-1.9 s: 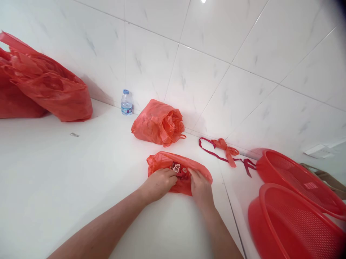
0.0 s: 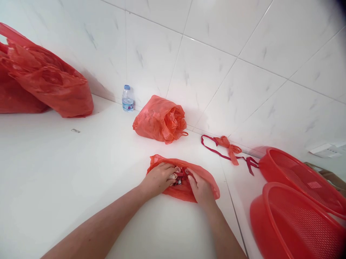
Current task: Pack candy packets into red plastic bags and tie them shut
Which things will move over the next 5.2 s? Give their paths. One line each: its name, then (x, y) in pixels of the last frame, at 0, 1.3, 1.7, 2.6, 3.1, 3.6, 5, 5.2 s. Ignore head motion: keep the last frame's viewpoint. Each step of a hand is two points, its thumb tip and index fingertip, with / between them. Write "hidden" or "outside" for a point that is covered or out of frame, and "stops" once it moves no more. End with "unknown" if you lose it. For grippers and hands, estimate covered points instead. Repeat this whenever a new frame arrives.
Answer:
bunch of wrapped candy packets: (179, 176) (180, 183) (180, 181) (180, 181) (177, 179) (177, 179) (184, 180) (183, 183)
left hand: (173, 179)/(180, 173) (169, 179)/(178, 175) (168, 173)/(174, 171) (171, 173)/(174, 173) (171, 174)/(171, 177) (171, 171)/(171, 176) (179, 180)/(181, 178) (180, 196)/(185, 183)
right hand: (190, 175)/(186, 168) (194, 171)/(200, 160) (196, 171)/(193, 166) (194, 173)/(191, 168) (176, 184)/(177, 169) (181, 181)/(179, 168) (195, 175)/(191, 172) (190, 183)/(187, 175)

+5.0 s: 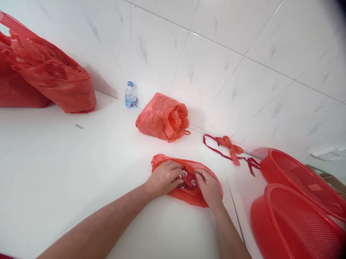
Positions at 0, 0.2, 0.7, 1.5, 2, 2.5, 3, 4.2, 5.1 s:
open red plastic bag: (187, 180) (187, 181) (188, 180) (190, 187) (188, 181) stops
left hand: (181, 179)/(184, 177) (182, 194)/(187, 181) (183, 194)/(189, 181) (185, 212)/(191, 217) (193, 210)/(198, 209) (170, 186)/(173, 188) (167, 189)/(174, 178) (173, 184)/(179, 181) (177, 178)/(181, 168)
right hand: (197, 174)/(193, 171) (192, 182)/(189, 173) (203, 173)/(202, 164) (201, 196)/(206, 193) (209, 181)/(206, 181) (199, 188)/(196, 178) (196, 185)/(196, 183) (199, 179)/(195, 180) (197, 174)/(194, 167)

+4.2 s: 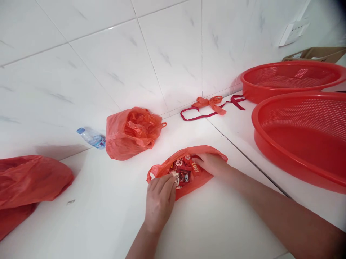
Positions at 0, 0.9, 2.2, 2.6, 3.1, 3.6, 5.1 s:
left hand: (171, 184)/(175, 178) (175, 174)/(173, 163) (175, 167)/(174, 156) (167, 168)/(166, 160) (170, 170)/(170, 161) (167, 167)/(167, 164) (171, 172)/(165, 161)
right hand: (194, 158)/(194, 161) (187, 157)/(183, 152) (188, 158)/(183, 153) (189, 159)/(186, 150) (186, 166)/(183, 154) (184, 173)/(180, 158) (192, 159)/(191, 163)

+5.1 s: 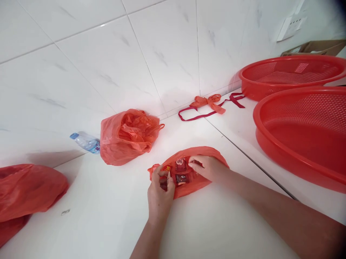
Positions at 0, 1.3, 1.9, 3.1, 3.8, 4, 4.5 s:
bunch of wrapped candy packets: (178, 172) (186, 171) (186, 172) (182, 173) (181, 175) (179, 178) (182, 175)
left hand: (170, 178)/(163, 166) (181, 183)/(184, 175) (184, 184)/(184, 184) (175, 179)/(170, 165) (170, 178)/(170, 165) (179, 180)/(169, 164) (173, 177)/(170, 166)
right hand: (192, 164)/(191, 167) (199, 176)/(196, 168) (199, 165)/(197, 166) (196, 166)/(194, 166) (192, 169)/(183, 160) (188, 175)/(177, 165) unknown

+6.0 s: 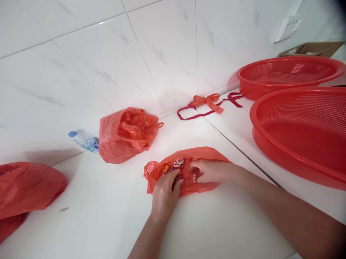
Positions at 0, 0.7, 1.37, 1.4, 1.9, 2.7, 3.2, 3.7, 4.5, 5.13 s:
left hand: (179, 180)/(181, 171) (186, 184)/(186, 174) (179, 179)/(180, 182) (179, 179)/(179, 183) (175, 176)/(176, 179) (176, 176)/(178, 173) (176, 176)/(179, 174) (176, 176)/(178, 173) (174, 176)/(176, 168) (171, 176)/(174, 168)

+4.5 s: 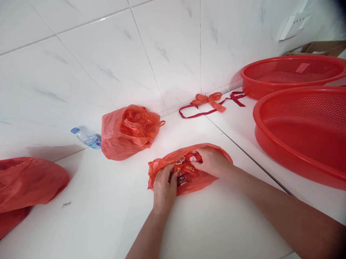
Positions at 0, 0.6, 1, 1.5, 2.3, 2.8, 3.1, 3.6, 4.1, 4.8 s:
bunch of wrapped candy packets: (184, 169) (184, 169) (184, 169) (182, 168) (182, 167) (179, 169) (178, 170) (178, 169) (178, 169) (178, 164)
left hand: (175, 173)/(177, 166) (173, 173)/(176, 166) (172, 173)/(177, 166) (173, 174)/(175, 168) (176, 173)/(176, 165) (171, 174)/(172, 167) (168, 173)/(172, 167) (167, 173)/(169, 164) (172, 174)/(173, 167) (176, 176)/(177, 170)
right hand: (195, 160)/(195, 158) (196, 159)/(203, 162) (197, 158)/(195, 156) (193, 170)/(191, 170) (197, 157)/(190, 153) (191, 170)/(187, 166) (197, 170)/(197, 173) (193, 167)/(185, 165) (194, 168)/(185, 166) (194, 168)/(189, 168)

